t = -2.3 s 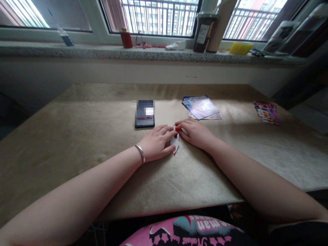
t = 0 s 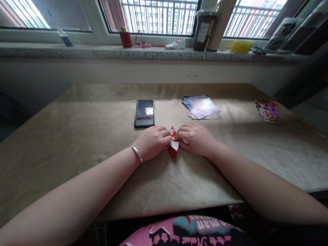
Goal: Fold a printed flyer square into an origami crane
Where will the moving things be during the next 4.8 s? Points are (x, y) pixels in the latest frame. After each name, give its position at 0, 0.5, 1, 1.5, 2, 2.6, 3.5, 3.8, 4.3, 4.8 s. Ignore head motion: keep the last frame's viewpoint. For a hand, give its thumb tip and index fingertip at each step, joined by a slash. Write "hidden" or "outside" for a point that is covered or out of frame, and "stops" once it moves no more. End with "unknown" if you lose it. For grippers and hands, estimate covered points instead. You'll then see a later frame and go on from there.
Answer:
left hand: (172, 142)/(169, 143) (173, 139)/(168, 140) (171, 139)/(168, 140) (169, 141)/(169, 141) (169, 139)/(169, 141) (169, 141)/(172, 138) (167, 143)/(177, 138) stops
right hand: (178, 141)/(177, 141) (178, 140)/(177, 141) (177, 140)/(177, 140) (178, 141)/(176, 142) (177, 139)/(179, 142) (180, 136)/(182, 140) (178, 135)/(183, 138) (179, 135)/(184, 137) (179, 134)/(183, 135) (178, 133)/(182, 135)

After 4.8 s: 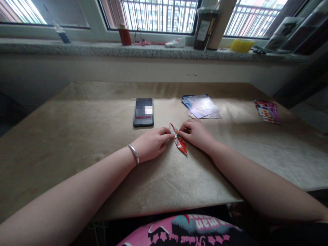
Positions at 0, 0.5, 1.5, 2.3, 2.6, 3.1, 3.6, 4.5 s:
left hand: (164, 143)/(176, 138) (165, 143)/(175, 139) (166, 144)/(174, 141) (163, 144)/(173, 141) (165, 143)/(173, 142) (170, 144)/(173, 141) stops
right hand: (178, 133)/(181, 134) (178, 134)/(178, 134) (177, 137)/(177, 139) (184, 140)/(178, 141) (185, 137)/(179, 143) (180, 138)/(176, 137) (178, 140)/(176, 139) (178, 142)/(176, 139)

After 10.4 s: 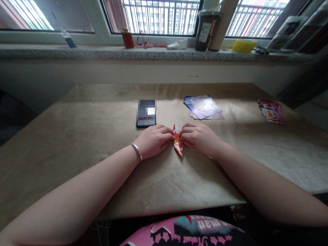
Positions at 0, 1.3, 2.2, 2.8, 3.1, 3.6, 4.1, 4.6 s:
red and white folded paper crane: (177, 141) (174, 135) (175, 132) (174, 133) stops
left hand: (171, 140)/(174, 140) (173, 140)/(172, 141) (172, 137)/(169, 138) (172, 137)/(172, 132) (172, 138)/(171, 138) (172, 139)/(175, 139) (169, 143)/(175, 139) (167, 141)/(175, 143)

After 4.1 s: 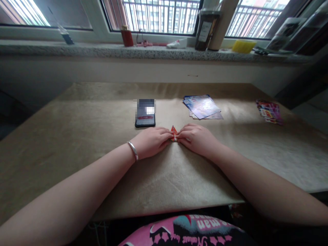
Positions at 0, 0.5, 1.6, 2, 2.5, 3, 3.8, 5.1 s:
red and white folded paper crane: (174, 134) (174, 135) (174, 139) stops

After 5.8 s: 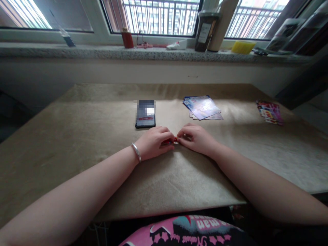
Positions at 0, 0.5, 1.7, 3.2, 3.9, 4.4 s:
red and white folded paper crane: (173, 141) (172, 138) (173, 136) (170, 141) (167, 127) (165, 128)
left hand: (173, 147)/(172, 143) (173, 142)/(171, 141) (169, 139)/(170, 140) (168, 139)/(167, 141) (167, 129)/(167, 130) (169, 130)/(165, 133)
right hand: (179, 140)/(179, 140) (180, 141)/(179, 139) (176, 138)/(176, 139) (176, 141)/(176, 142) (169, 137)/(172, 137) (167, 134)/(172, 139)

